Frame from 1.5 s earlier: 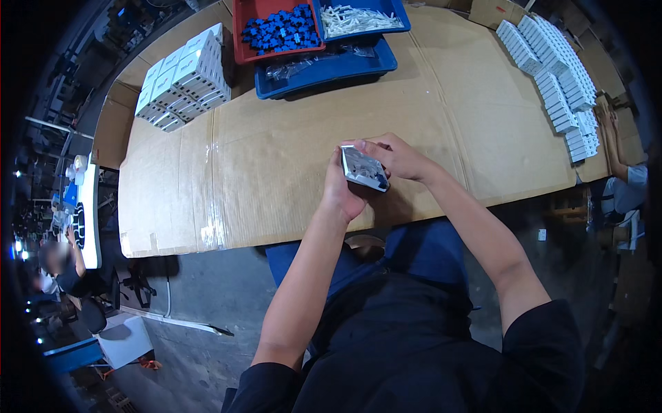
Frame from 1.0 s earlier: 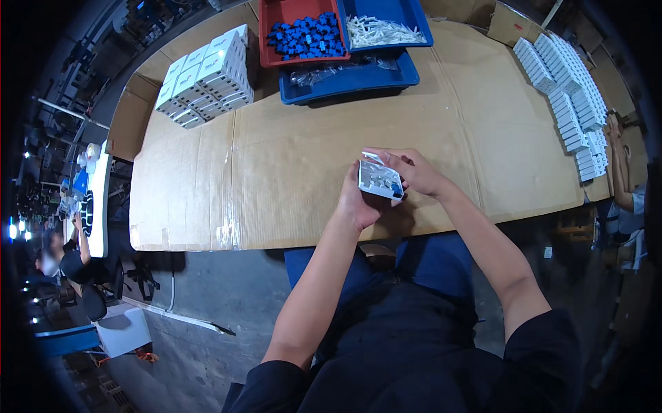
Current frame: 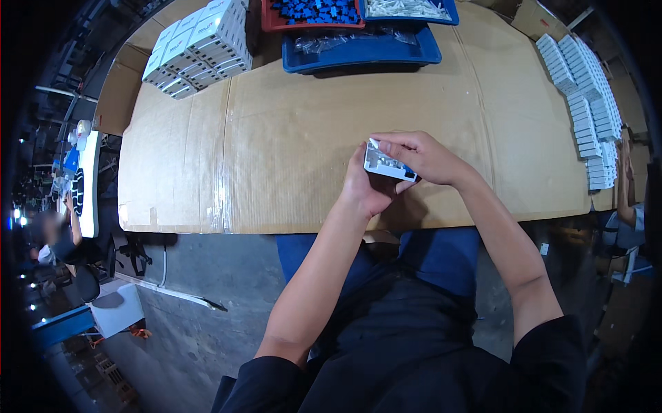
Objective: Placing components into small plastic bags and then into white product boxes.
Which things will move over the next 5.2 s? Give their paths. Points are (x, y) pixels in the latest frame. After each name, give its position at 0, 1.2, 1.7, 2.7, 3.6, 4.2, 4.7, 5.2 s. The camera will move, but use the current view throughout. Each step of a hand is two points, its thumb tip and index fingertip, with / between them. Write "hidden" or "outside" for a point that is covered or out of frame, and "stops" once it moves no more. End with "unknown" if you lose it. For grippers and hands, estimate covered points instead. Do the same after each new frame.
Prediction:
white plastic box with lid: (389, 163) (393, 160) (391, 160) (392, 165) (404, 182) (413, 158) (414, 169) (414, 174)
left hand: (367, 143)/(395, 141) (373, 137)/(400, 135) (372, 138)/(396, 139) (368, 138)/(397, 140) (400, 163)/(409, 145) (393, 184)/(389, 155) (405, 186)/(397, 155) (405, 190)/(397, 164)
right hand: (381, 145)/(371, 143) (387, 132)/(378, 145) (385, 135)/(374, 141) (382, 148)/(373, 146) (402, 200)/(420, 132) (437, 171)/(439, 146) (428, 184)/(425, 155) (424, 196)/(423, 162)

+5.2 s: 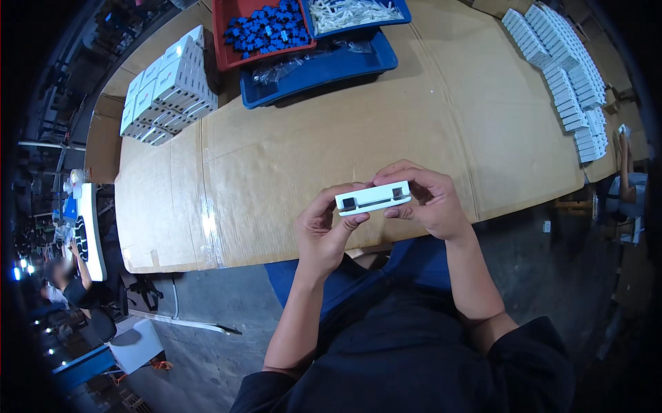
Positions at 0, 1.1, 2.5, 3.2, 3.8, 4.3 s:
white plastic box with lid: (373, 197) (379, 195) (376, 196) (374, 188) (368, 205) (383, 230)
left hand: (368, 214)/(357, 190) (372, 211)/(363, 187) (368, 209)/(362, 187) (364, 207)/(354, 187) (365, 221)/(355, 200) (347, 220)/(370, 207)
right hand: (387, 217)/(380, 185) (391, 214)/(387, 184) (389, 205)/(384, 186) (391, 199)/(389, 173) (389, 214)/(385, 186) (401, 215)/(390, 186)

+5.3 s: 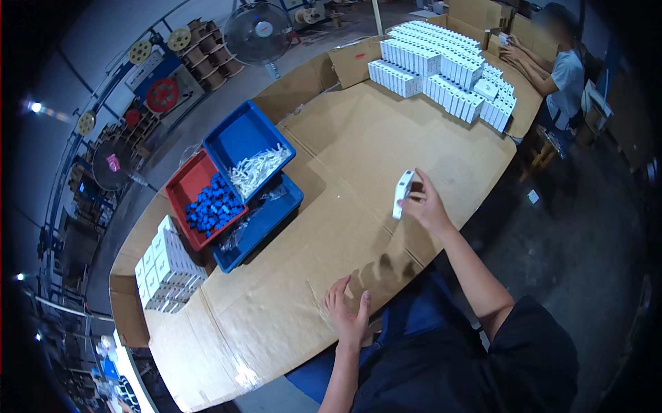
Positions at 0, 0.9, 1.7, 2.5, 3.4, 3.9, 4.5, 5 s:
white plastic box with lid: (403, 193) (436, 66) (429, 69) hidden hidden hidden hidden hidden
left hand: (368, 294)/(348, 279) (369, 295)/(351, 281) (369, 291)/(352, 277) (323, 308)/(317, 300) (256, 336)/(241, 328) stops
right hand: (398, 204)/(410, 173) (427, 70)/(444, 58) (426, 81)/(435, 69) (375, 238)/(372, 237) (156, 207)/(170, 200) (167, 222)/(179, 214) (172, 217)/(185, 213) (173, 217)/(181, 208)

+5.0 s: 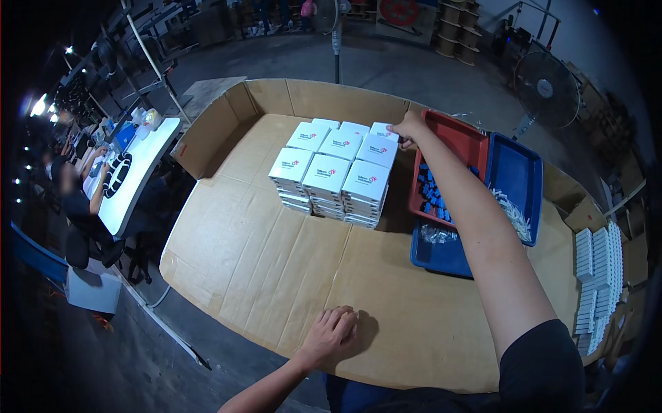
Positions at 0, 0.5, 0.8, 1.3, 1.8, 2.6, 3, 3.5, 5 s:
white plastic box with lid: (385, 131) (464, 141) (559, 302) (538, 383) (521, 369) (498, 364) (490, 362) (479, 364) (460, 373)
left hand: (354, 328)/(356, 313) (352, 324)/(354, 313) (340, 315)/(343, 311) (461, 375)/(466, 357) (519, 372)/(518, 334) (497, 355)/(491, 352) (491, 356)/(489, 356) (477, 359)/(474, 357) (460, 376)/(455, 347)
right hand: (389, 129)/(403, 132) (465, 148)/(468, 133) (557, 288)/(565, 258) (567, 347)/(547, 334) (548, 358)/(544, 337) (487, 381)/(504, 347) (491, 383)/(495, 348) (486, 386)/(485, 353) (455, 388)/(462, 369)

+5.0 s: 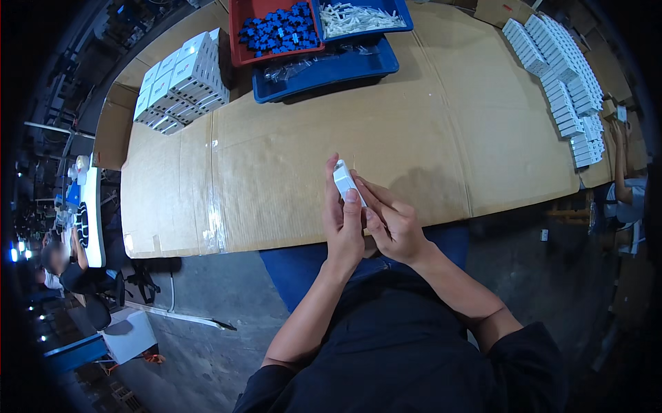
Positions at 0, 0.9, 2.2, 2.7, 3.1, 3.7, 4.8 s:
white plastic box with lid: (348, 185) (350, 192) (344, 204) (347, 185) (363, 193) (369, 179) (351, 184)
left hand: (349, 189)/(331, 158) (365, 213)/(331, 154) (326, 229)/(335, 175) (361, 217)/(321, 156) (336, 182)/(363, 170) (362, 194)/(361, 169) (343, 180)/(366, 186)
right hand: (364, 212)/(357, 182) (356, 196)/(356, 170) (356, 204)/(342, 183) (370, 189)/(347, 170) (363, 232)/(357, 171) (391, 212)/(364, 158) (372, 201)/(367, 177)

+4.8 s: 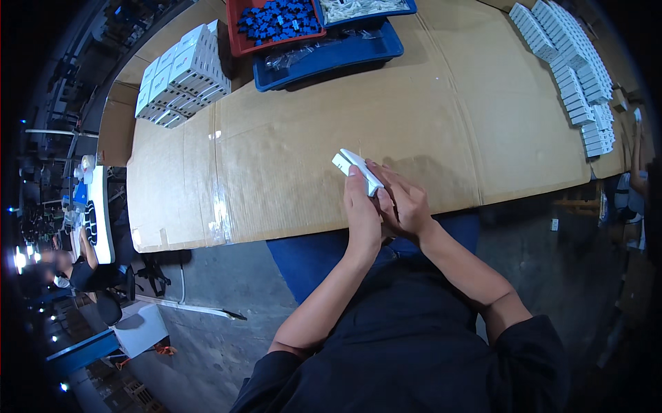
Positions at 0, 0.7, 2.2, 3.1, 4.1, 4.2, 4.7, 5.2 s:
white plastic box with lid: (357, 171) (347, 171) (361, 166) (358, 172) (354, 183) (350, 184) (347, 167) (373, 185)
left hand: (348, 168)/(373, 173) (353, 176)/(326, 140) (352, 186)/(345, 131) (371, 197)/(335, 140) (348, 202)/(345, 158) (343, 202)/(344, 160) (359, 187)/(334, 148) (337, 166)/(381, 159)
right hand: (379, 188)/(373, 164) (387, 179)/(372, 153) (382, 198)/(378, 155) (369, 168)/(361, 158) (363, 186)/(353, 170) (361, 186)/(348, 171) (364, 174)/(350, 164) (361, 221)/(357, 157)

